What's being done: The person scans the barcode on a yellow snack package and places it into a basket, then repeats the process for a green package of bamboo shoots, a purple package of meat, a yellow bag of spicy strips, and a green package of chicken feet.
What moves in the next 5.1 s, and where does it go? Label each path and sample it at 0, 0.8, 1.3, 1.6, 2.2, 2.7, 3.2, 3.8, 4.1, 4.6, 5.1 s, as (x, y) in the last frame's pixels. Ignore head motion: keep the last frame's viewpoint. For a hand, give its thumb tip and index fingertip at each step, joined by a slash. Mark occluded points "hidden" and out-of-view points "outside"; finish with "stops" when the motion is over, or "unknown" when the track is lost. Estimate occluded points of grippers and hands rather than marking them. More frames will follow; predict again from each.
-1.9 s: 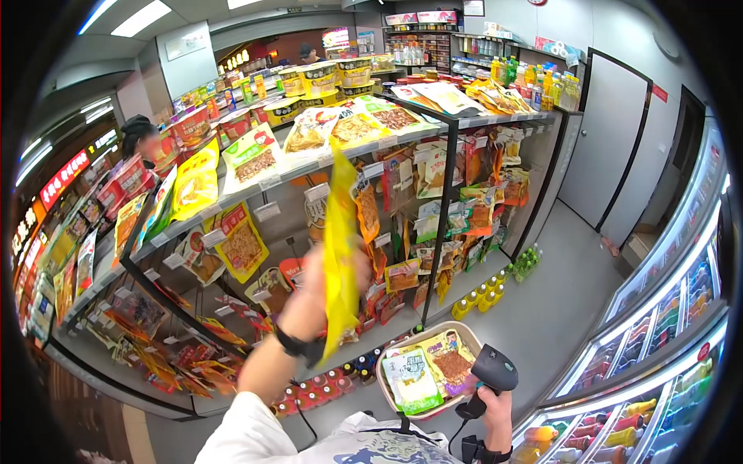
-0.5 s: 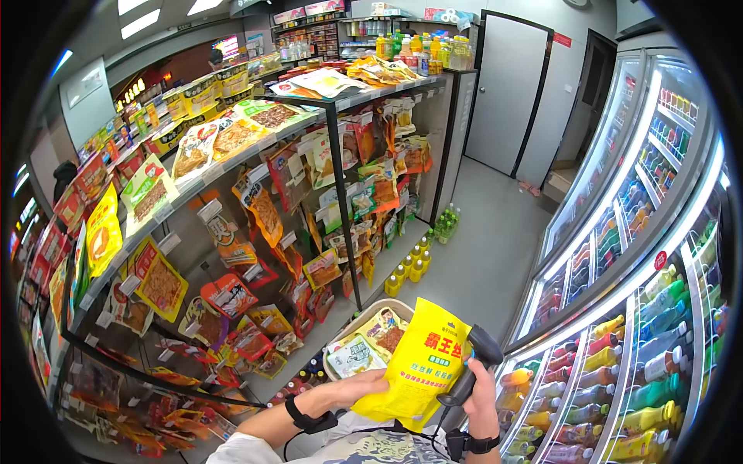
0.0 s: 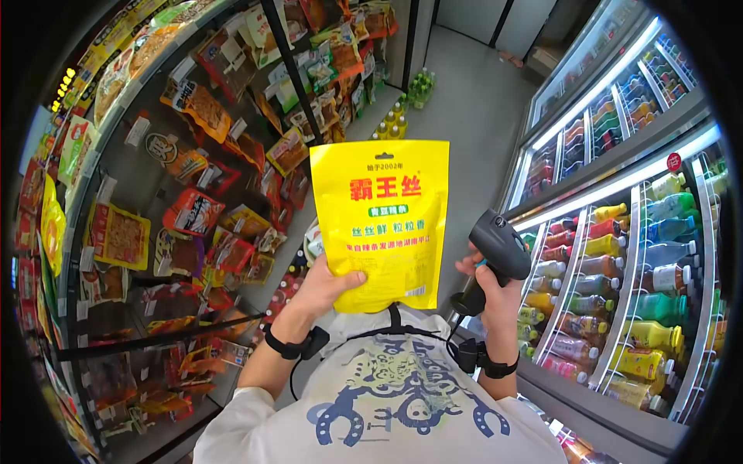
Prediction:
large yellow spicy strips bag: (381, 226) (377, 213) (372, 209) (380, 214) (413, 241) (434, 297) (440, 314) (431, 288) (436, 283) (425, 275) (415, 234)
black handheld barcode scanner: (498, 248) (475, 294) (476, 298) (487, 264) (501, 277) (483, 285) (511, 252) (505, 251) (514, 239) (500, 214) (495, 273)
left hand: (367, 276)/(371, 249) (353, 240)/(367, 223) (345, 235)/(361, 218) (350, 244)/(366, 225) (377, 260)/(380, 237) (401, 271)/(405, 212) (441, 316)/(456, 291) (436, 283)/(443, 261) (438, 281)/(454, 247) (420, 279)/(438, 256) (408, 233)/(414, 209)
right hand: (477, 268)/(478, 244) (459, 314)/(464, 299) (454, 318)/(461, 304) (452, 283)/(468, 259) (465, 302)/(477, 279) (454, 323)/(461, 288) (486, 288)/(493, 256) (490, 277)/(498, 257) (495, 270)/(502, 249) (485, 245)/(492, 231) (464, 296)/(480, 273)

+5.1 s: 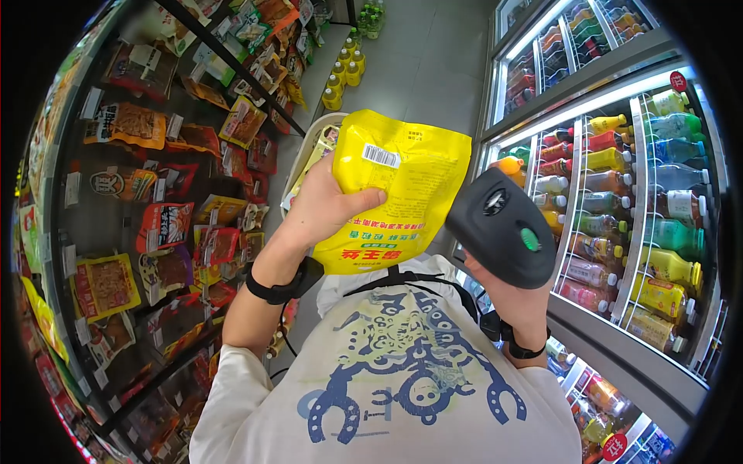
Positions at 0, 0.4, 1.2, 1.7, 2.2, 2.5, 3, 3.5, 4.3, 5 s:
large yellow spicy strips bag: (391, 191) (382, 181) (375, 182) (309, 219) (334, 212) (321, 229) (347, 172) (351, 163) (344, 161) (344, 161)
black handheld barcode scanner: (502, 229) (465, 239) (452, 250) (488, 235) (515, 237) (500, 223) (492, 233) (510, 235) (499, 209) (435, 224)
left hand: (382, 194)/(383, 160) (380, 191)/(370, 158) (376, 200)/(356, 167) (295, 204)/(289, 193) (314, 209)/(313, 206) (300, 227)/(299, 223) (324, 171)/(329, 167) (329, 164)/(331, 162) (329, 210)/(326, 207) (337, 312)/(339, 313)
right hand: (467, 263)/(482, 230) (441, 272)/(451, 246) (426, 288)/(429, 263) (467, 264)/(470, 253) (497, 257)/(498, 249) (486, 246)/(487, 238) (478, 257)/(480, 250) (494, 259)/(497, 253) (496, 235)/(495, 226) (433, 253)/(436, 245)

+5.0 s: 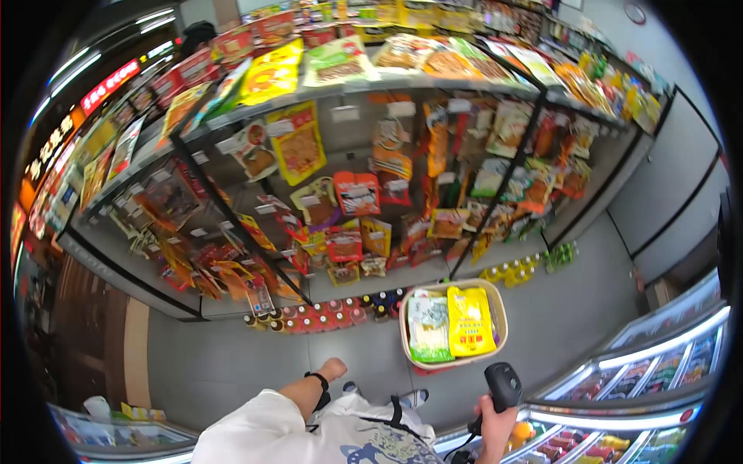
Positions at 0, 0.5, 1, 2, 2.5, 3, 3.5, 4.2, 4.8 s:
black handheld barcode scanner: (502, 386) (379, 354) (302, 350) (248, 286) (215, 270) (160, 293) (156, 306) (145, 277) (183, 319)
left hand: (344, 370)/(342, 373) (302, 382)/(303, 384) (291, 405)/(293, 406) (261, 391)/(264, 392) (245, 390)/(246, 390) (209, 385)/(212, 385) (213, 392)/(216, 393) (178, 368)/(181, 369) (197, 350)/(200, 349)
right hand: (485, 398)/(488, 397) (368, 375)/(373, 370) (297, 371)/(305, 368) (248, 304)/(255, 301) (215, 284)/(220, 281) (158, 306)/(165, 300) (155, 318)/(159, 314) (143, 287)/(149, 281) (172, 330)/(184, 331)

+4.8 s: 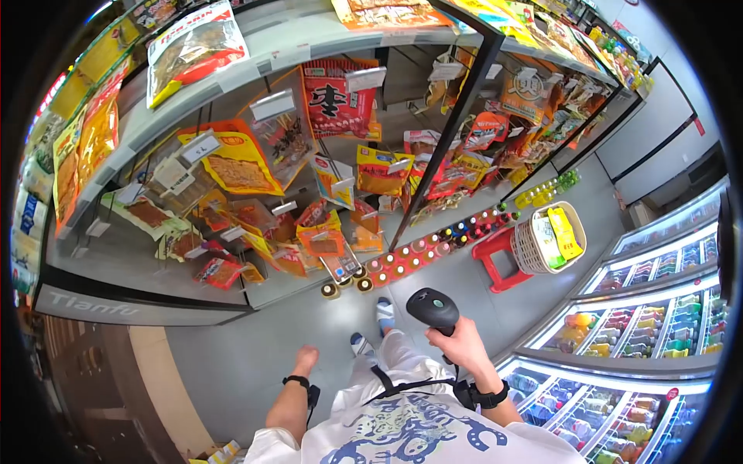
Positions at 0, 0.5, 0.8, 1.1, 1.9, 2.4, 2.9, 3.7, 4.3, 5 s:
black handheld barcode scanner: (433, 310) (495, 302) (536, 289) (569, 281) (601, 263) (610, 256) (616, 250) (615, 244) (602, 248) (560, 288)
left hand: (315, 352)/(316, 349) (337, 352)/(338, 350) (368, 335)/(366, 332) (417, 311)/(414, 308) (476, 259)/(472, 260) (475, 259)/(473, 258) (499, 264)/(494, 264) (496, 263)/(491, 264) (463, 283)/(457, 286) (451, 235)/(446, 235)
right hand: (429, 334)/(435, 325) (489, 325)/(490, 320) (533, 307)/(532, 307) (566, 295)/(563, 297) (595, 268)/(594, 270) (605, 261)/(603, 261) (614, 257)/(611, 257) (611, 251)/(610, 250) (598, 256)/(596, 256) (561, 293)/(558, 291)

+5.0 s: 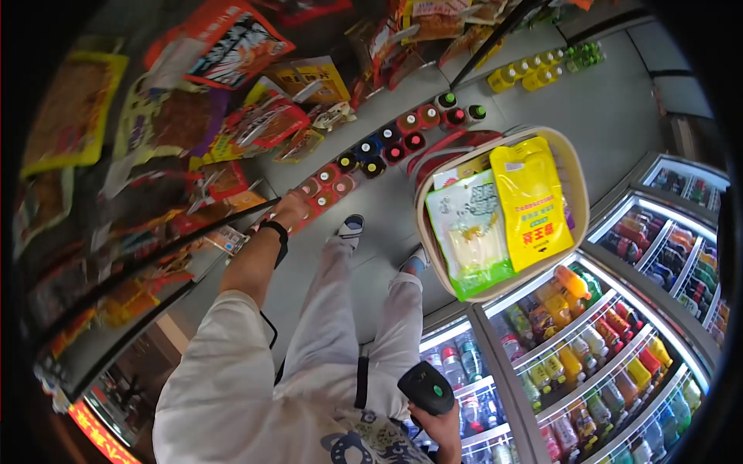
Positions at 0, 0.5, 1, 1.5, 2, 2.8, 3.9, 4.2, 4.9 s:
black handheld barcode scanner: (426, 389) (393, 367) (392, 356) (390, 371) (424, 406) outside outside outside outside
yellow and red snack packet with clear window: (300, 145) (300, 145) (300, 144) (318, 177) (364, 277) outside (538, 431) (514, 435) outside
left hand: (306, 203)/(305, 199) (289, 159)/(279, 149) (286, 163)/(279, 157) (315, 184)/(311, 189) (343, 298)/(342, 295) unknown
right hand: (410, 408)/(416, 395) (378, 379)/(379, 373) (380, 366)/(381, 363) (378, 385)/(379, 384) (407, 424)/(416, 408) outside outside outside outside

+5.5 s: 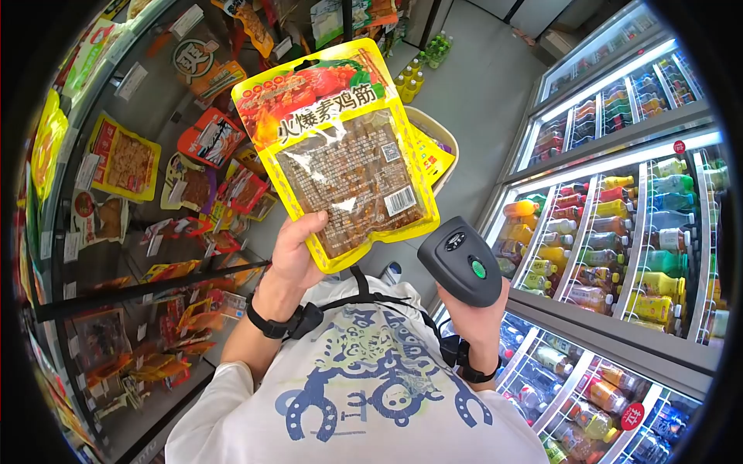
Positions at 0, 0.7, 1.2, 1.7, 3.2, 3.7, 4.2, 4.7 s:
black handheld barcode scanner: (461, 262) (451, 259) (476, 260) (529, 284) (533, 303) (526, 292) (522, 295) (523, 303)
yellow and red snack packet with clear window: (337, 154) (331, 155) (346, 163) (376, 203) (374, 167) (377, 168) (384, 173) (384, 173)
left hand: (322, 216)/(345, 185) (323, 219)/(344, 186) (333, 213)/(349, 189) (372, 212)/(378, 204) (387, 186)/(375, 184) (387, 198)/(378, 190) (381, 205)/(372, 196) (388, 205)/(389, 203)
right hand: (439, 283)/(452, 266) (436, 281)/(444, 267) (457, 281)/(463, 270) (512, 301)/(515, 292) (520, 319)/(520, 313) (513, 312)/(517, 304) (512, 315)/(516, 304) (510, 320)/(513, 312)

